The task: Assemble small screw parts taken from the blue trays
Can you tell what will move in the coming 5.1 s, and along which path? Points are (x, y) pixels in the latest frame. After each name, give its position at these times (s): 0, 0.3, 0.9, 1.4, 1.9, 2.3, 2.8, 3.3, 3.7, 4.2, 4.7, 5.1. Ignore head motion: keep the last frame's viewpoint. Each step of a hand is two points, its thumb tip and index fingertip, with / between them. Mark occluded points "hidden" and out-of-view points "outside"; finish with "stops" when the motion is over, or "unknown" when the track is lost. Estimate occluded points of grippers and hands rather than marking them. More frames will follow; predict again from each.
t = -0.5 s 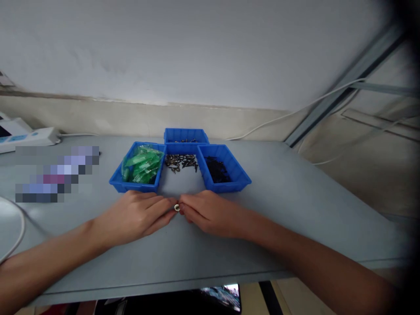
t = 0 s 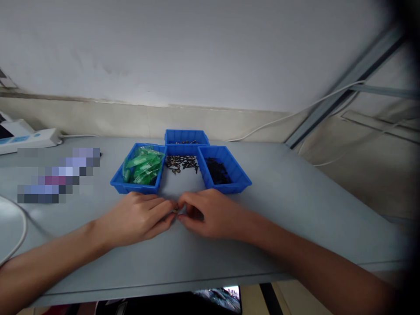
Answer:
right hand: (181, 218)/(184, 214) (177, 222)/(186, 216) (181, 212)/(186, 218) (180, 211)/(184, 217) (180, 212)/(186, 218) (179, 214)/(180, 217) (179, 215)/(181, 217) (180, 211)/(188, 226) (178, 214)/(185, 224) (179, 220)/(183, 222) stops

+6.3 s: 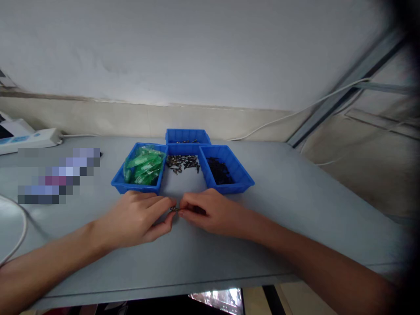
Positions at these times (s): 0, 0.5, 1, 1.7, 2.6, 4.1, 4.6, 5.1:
left hand: (172, 214)/(172, 211) (174, 215)/(165, 218) (173, 214)/(173, 209) (175, 217)/(171, 215) (174, 217)/(167, 220) (174, 220)/(172, 219) (174, 221)/(168, 222) (172, 218)/(174, 212)
right hand: (180, 216)/(186, 218) (182, 213)/(183, 216) (183, 211)/(188, 217) (185, 215)/(188, 221) (184, 220)/(190, 223) (186, 220)/(193, 225) stops

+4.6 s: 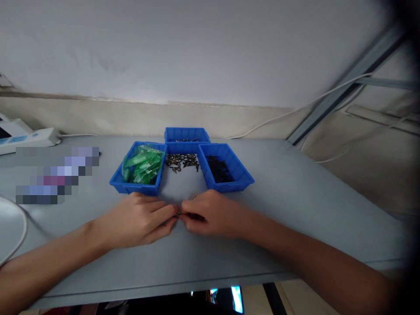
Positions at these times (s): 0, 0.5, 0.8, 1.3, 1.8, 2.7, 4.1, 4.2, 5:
left hand: (174, 220)/(167, 221) (171, 217)/(173, 211) (174, 216)/(167, 217) (174, 216)/(173, 212) (174, 217)/(172, 214) (172, 216)/(168, 216) (174, 215)/(170, 212) (174, 214)/(169, 213) (173, 216)/(166, 218)
right hand: (185, 220)/(193, 225) (186, 217)/(193, 222) (183, 218)/(189, 222) (181, 215)/(185, 222) (182, 214)/(186, 220) (182, 216)/(187, 220) (180, 212)/(183, 218) (180, 212)/(183, 217) (198, 257)/(198, 241)

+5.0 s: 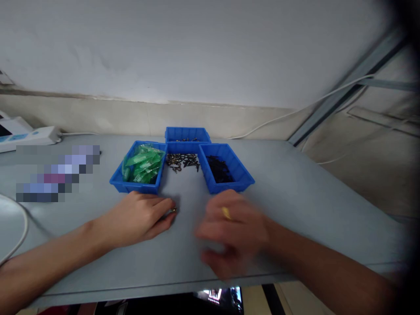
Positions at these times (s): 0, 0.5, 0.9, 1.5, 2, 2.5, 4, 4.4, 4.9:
right hand: (198, 257)/(198, 241) (181, 212)/(181, 210) (183, 210)/(182, 211) (185, 209)/(187, 212) (184, 208)/(185, 210) (183, 210)/(185, 216) (185, 206)/(184, 206) (181, 208)/(179, 209) (178, 210)/(181, 217)

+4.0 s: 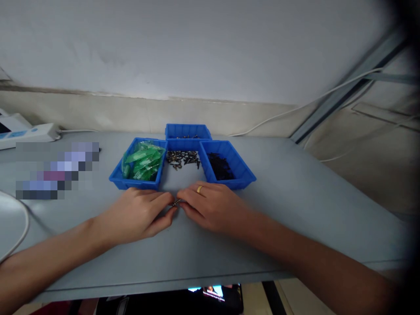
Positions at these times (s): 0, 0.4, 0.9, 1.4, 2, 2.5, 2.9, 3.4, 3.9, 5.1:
small metal screw assembly: (176, 203) (175, 202) (175, 204) (174, 202) (178, 203) (193, 176) hidden hidden hidden hidden
small metal screw assembly: hidden hidden hidden hidden hidden hidden hidden (170, 161) hidden (180, 198)
left hand: (173, 210)/(163, 213) (174, 209)/(168, 208) (175, 210)/(167, 209) (173, 208)/(170, 207) (176, 210)/(167, 210) (171, 210)/(160, 216) (168, 216)/(162, 221) (173, 221)/(164, 225) (172, 215)/(167, 217) (172, 203)/(165, 211)
right hand: (185, 204)/(184, 203) (181, 205)/(179, 206) (178, 207)/(181, 214) (183, 205)/(183, 207) (183, 204)/(186, 208) (192, 180)/(190, 182) (195, 132)/(199, 135) (175, 169)/(171, 168) (182, 185)/(176, 189) (179, 204)/(182, 207)

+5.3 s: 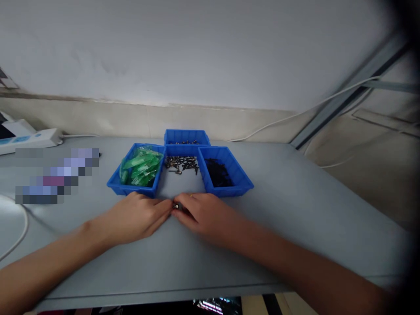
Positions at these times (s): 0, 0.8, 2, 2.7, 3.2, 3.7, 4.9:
left hand: (169, 211)/(161, 217) (173, 215)/(169, 213) (170, 214)/(170, 211) (171, 216)/(167, 216) (171, 216)/(172, 211) (170, 216)/(172, 211) (172, 217)/(167, 218)
right hand: (175, 213)/(181, 213) (176, 211)/(184, 217) (179, 214)/(182, 217) (178, 216)/(180, 217) (181, 211)/(184, 219) stops

